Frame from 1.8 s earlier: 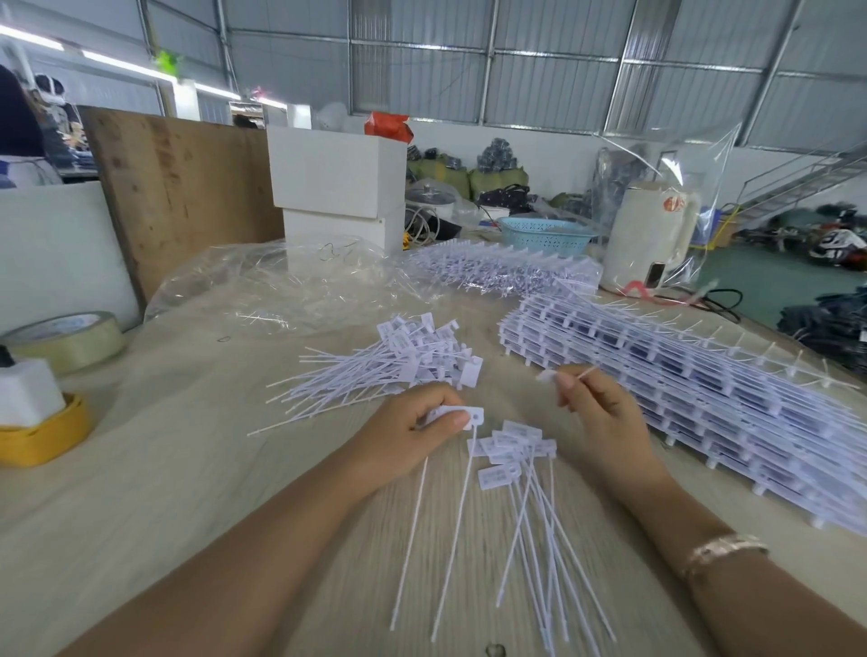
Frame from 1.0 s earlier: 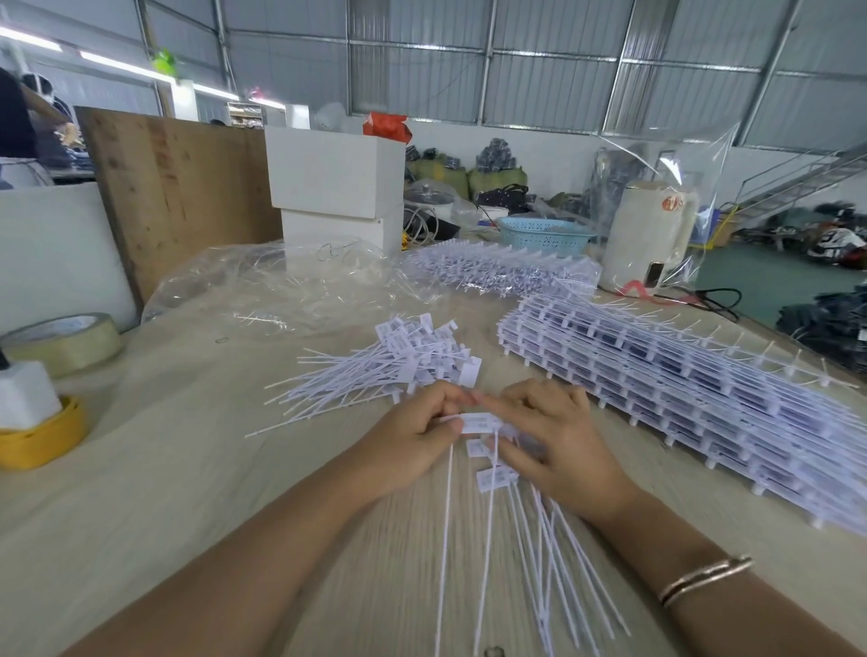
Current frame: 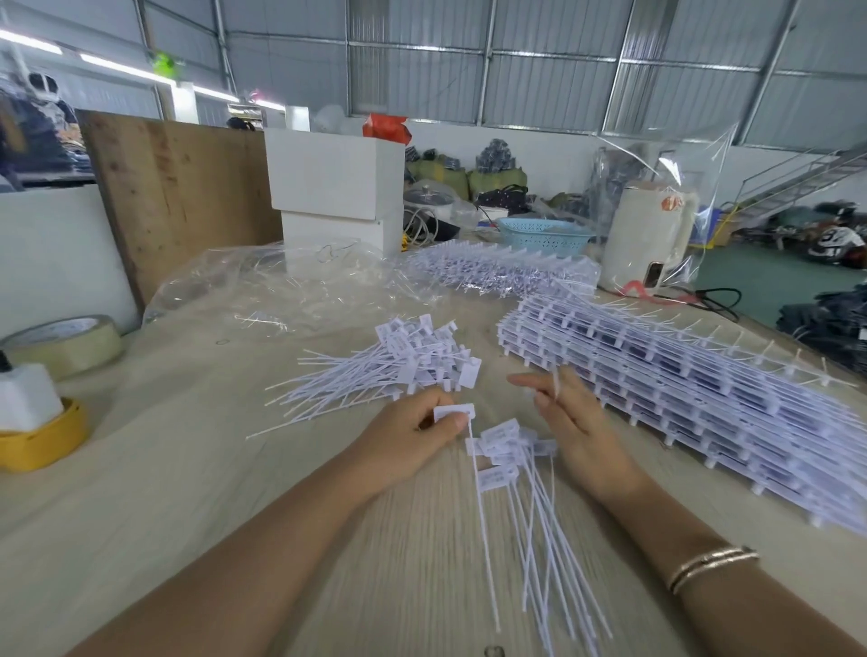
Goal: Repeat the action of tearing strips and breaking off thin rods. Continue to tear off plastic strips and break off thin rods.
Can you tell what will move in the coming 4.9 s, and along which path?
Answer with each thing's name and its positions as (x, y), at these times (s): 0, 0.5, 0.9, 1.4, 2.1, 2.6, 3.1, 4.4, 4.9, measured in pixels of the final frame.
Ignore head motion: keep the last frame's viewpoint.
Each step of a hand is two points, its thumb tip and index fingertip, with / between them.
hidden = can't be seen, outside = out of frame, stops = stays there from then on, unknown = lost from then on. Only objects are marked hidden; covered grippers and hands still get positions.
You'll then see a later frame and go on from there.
strip of white plastic seals: (455, 413) (473, 428) hidden hidden hidden hidden hidden hidden hidden
bunch of white plastic seals: (535, 512) (535, 512) (537, 506) (494, 468) (453, 360) (396, 350) hidden hidden hidden
left hand: (463, 413)/(458, 429) (469, 405)/(470, 384) (498, 430)/(447, 481) (502, 452)/(464, 475) (438, 390)/(454, 346) (395, 389)/(392, 320) (405, 392)/(385, 315) (607, 371)/(606, 375) (604, 380)/(609, 381)
right hand: (534, 386)/(505, 380) (529, 436)/(474, 405) (589, 453)/(591, 487) (505, 460)/(492, 485) (526, 423)/(492, 412) (512, 430)/(484, 428) (515, 427)/(487, 421) (615, 373)/(616, 377) (607, 390)/(603, 394)

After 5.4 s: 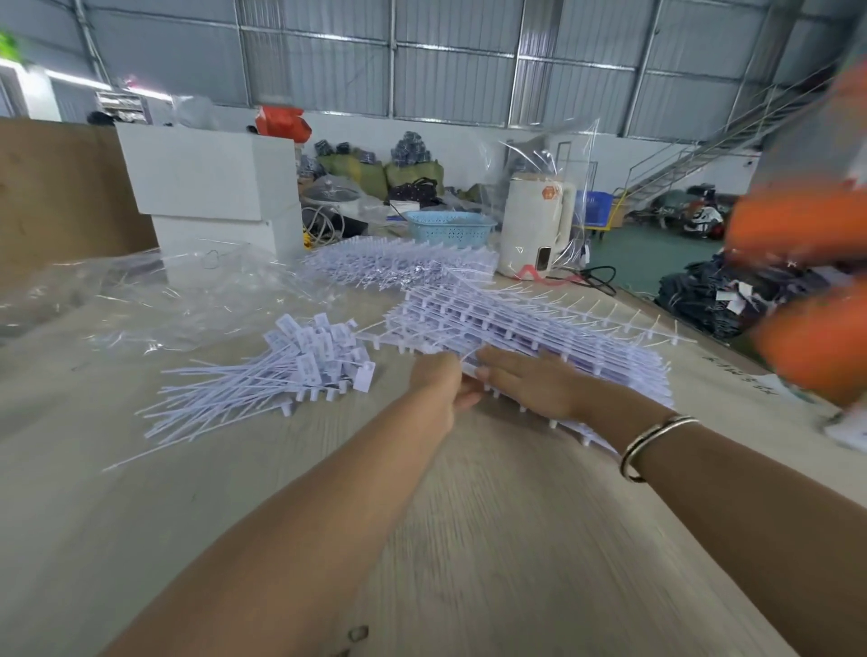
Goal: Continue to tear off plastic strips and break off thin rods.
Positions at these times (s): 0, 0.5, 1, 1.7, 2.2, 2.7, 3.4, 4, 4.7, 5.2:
strip of white plastic seals: (474, 373) (415, 404) (266, 412) (203, 471) (185, 474) (162, 477) (172, 476) (160, 474) (163, 476) (192, 477)
white plastic seal tie: hidden hidden hidden hidden hidden (373, 496) (330, 543) stops
white plastic seal tie: hidden hidden hidden hidden hidden hidden hidden (399, 412) (432, 422) (400, 532)
left hand: (451, 362)/(469, 357) (371, 337)/(387, 338) (324, 380)/(306, 391) (377, 438)/(358, 452) (356, 441)/(345, 448) (349, 433)/(341, 441) (351, 416)/(351, 418) (343, 440)/(334, 446) (324, 441)/(342, 442) (336, 436)/(353, 404)
right hand: (478, 366)/(473, 348) (507, 353)/(486, 343) (514, 339)/(493, 335) (378, 426)/(367, 412) (374, 441)/(365, 439) (376, 434)/(373, 422) (362, 428)/(345, 411) (363, 428)/(351, 444) (395, 412)/(366, 406) (403, 422)/(364, 404)

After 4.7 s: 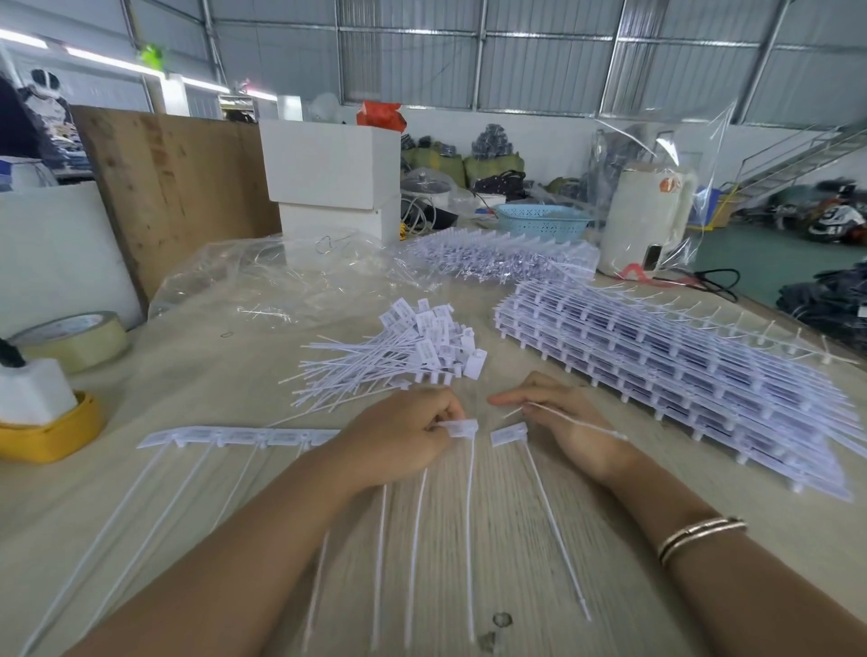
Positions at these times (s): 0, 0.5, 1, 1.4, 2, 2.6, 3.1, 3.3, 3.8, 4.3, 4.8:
strip of white plastic seals: (312, 438) (333, 442) (319, 441) (324, 442) (326, 442) (326, 436) (342, 445) (371, 426) (376, 422) (363, 421) (350, 416)
white plastic seal tie: (569, 419) (536, 526) (536, 526) (536, 526) (536, 526) (536, 526) (536, 526) (536, 526) (536, 526) hidden hidden
white plastic seal tie: hidden hidden hidden (525, 391) (576, 361) (563, 530) stops
white plastic seal tie: hidden hidden hidden hidden hidden hidden hidden hidden hidden (530, 384) (566, 386)
left hand: (449, 425)/(466, 427) (459, 421)/(476, 392) (460, 423)/(453, 437) (473, 427)/(463, 431) (478, 417)/(468, 428) (428, 413)/(458, 372) (470, 414)/(479, 382) (456, 422)/(447, 427) (462, 412)/(451, 417) (466, 410)/(460, 413) (450, 396)/(452, 397)
right hand: (516, 404)/(489, 396) (530, 415)/(491, 393) (495, 427)/(478, 412) (497, 409)/(492, 426) (559, 363)/(558, 397) (563, 405)/(513, 404) (483, 427)/(466, 415) (495, 407)/(489, 400) (501, 404)/(488, 405) (504, 396)/(495, 407) (553, 384)/(531, 374)

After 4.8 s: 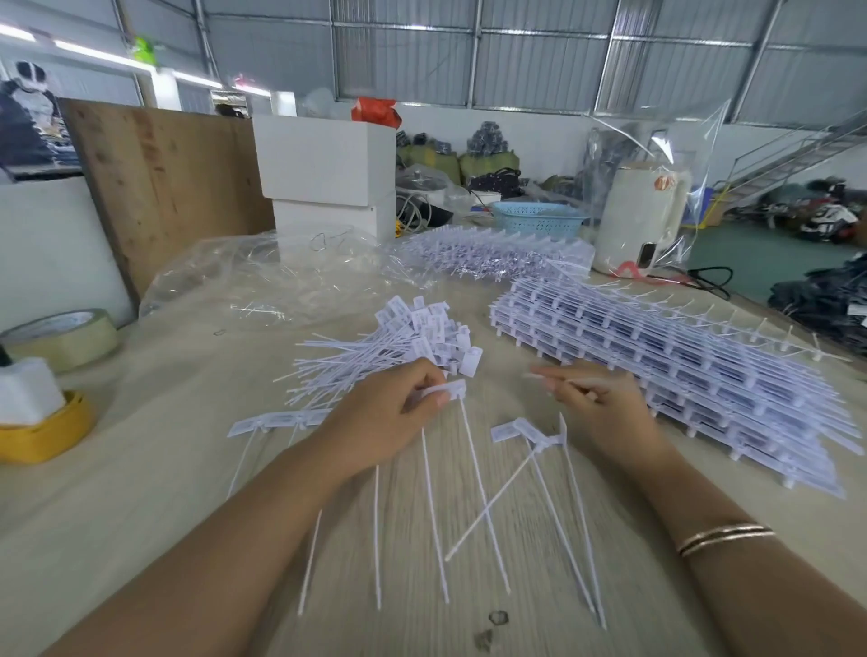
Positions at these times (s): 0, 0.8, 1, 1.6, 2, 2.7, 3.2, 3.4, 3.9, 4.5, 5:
strip of white plastic seals: (345, 415) (361, 424) (388, 417) (394, 407) (393, 406) (388, 408) (424, 408) (423, 405) (403, 402) (420, 412) (435, 401)
white plastic seal tie: hidden hidden hidden (539, 390) (636, 337) hidden hidden hidden hidden hidden hidden
left hand: (446, 394)/(448, 394) (454, 406)/(467, 385) (458, 406)/(440, 423) (470, 409)/(461, 415) (468, 411)/(460, 417) (450, 400)/(464, 371) (457, 408)/(446, 415) (462, 407)/(452, 413) (443, 388)/(445, 396) (450, 393)/(468, 374) (452, 391)/(447, 407)
right hand: (549, 381)/(528, 371) (483, 428)/(459, 407) (489, 407)/(475, 399) (492, 397)/(491, 421) (562, 350)/(549, 376) (498, 411)/(470, 382) (489, 404)/(480, 396) (490, 395)/(479, 399) (525, 389)/(503, 362) (497, 430)/(457, 388) (502, 395)/(483, 377)

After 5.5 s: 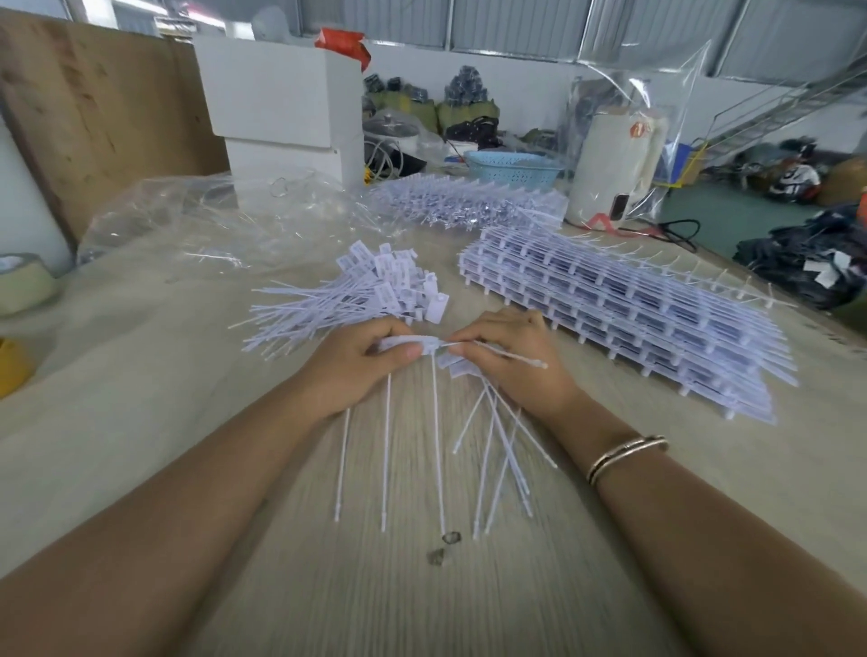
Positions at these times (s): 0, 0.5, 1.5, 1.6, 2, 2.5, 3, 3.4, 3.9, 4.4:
strip of white plastic seals: (400, 344) (394, 343) (410, 354) (414, 354) (414, 344) (391, 335) (410, 337) (417, 333) (411, 333) (379, 293)
white plastic seal tie: (499, 351) (510, 308) hidden hidden hidden hidden hidden hidden hidden hidden
white plastic seal tie: hidden hidden hidden hidden hidden hidden hidden hidden (481, 412) (549, 344)
left hand: (420, 345)/(422, 347) (419, 344)/(418, 349) (411, 349)/(422, 329) (407, 347)/(421, 328) (419, 346)/(427, 346) (405, 334)/(421, 325) (416, 339)/(427, 310) (410, 332)/(421, 334) (414, 339)/(421, 337) (386, 303)/(395, 291)
right hand: (451, 342)/(444, 342) (480, 308)/(472, 320) (441, 362)/(420, 323) (434, 369)/(416, 326) (441, 350)/(438, 341) (495, 295)/(480, 290) (432, 355)/(419, 324) (442, 343)/(435, 334) (439, 337)/(425, 339) (498, 281)/(481, 287)

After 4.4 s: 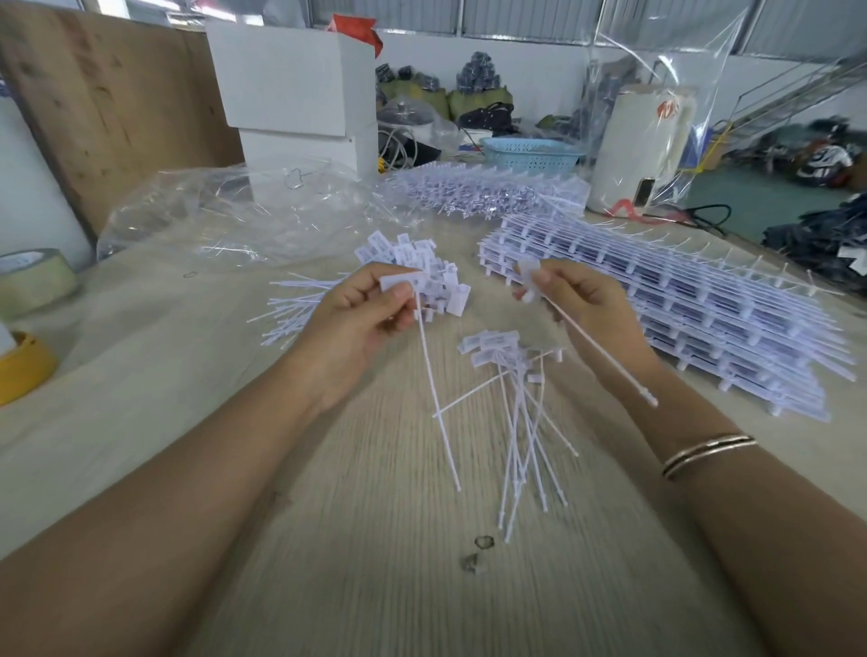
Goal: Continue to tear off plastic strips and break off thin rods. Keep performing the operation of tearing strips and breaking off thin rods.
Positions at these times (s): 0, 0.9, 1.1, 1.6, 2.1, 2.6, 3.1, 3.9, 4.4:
bunch of white plastic seals: (519, 406) (479, 372) (474, 352) (415, 220) (369, 278) hidden hidden hidden hidden
left hand: (411, 294)/(421, 280) (505, 359)/(472, 348) (461, 378)/(460, 332) (363, 276)/(394, 218) (326, 310)/(363, 260) (435, 355)/(449, 329) (490, 319)/(494, 311) (579, 312)/(593, 306) (546, 301)/(558, 302)
right hand: (529, 268)/(511, 275) (515, 376)/(516, 406) (512, 382)/(477, 386) (523, 347)/(487, 350) (515, 350)/(480, 355) (555, 328)/(532, 326) (608, 301)/(601, 291) (591, 305)/(597, 303) (589, 322)/(574, 301)

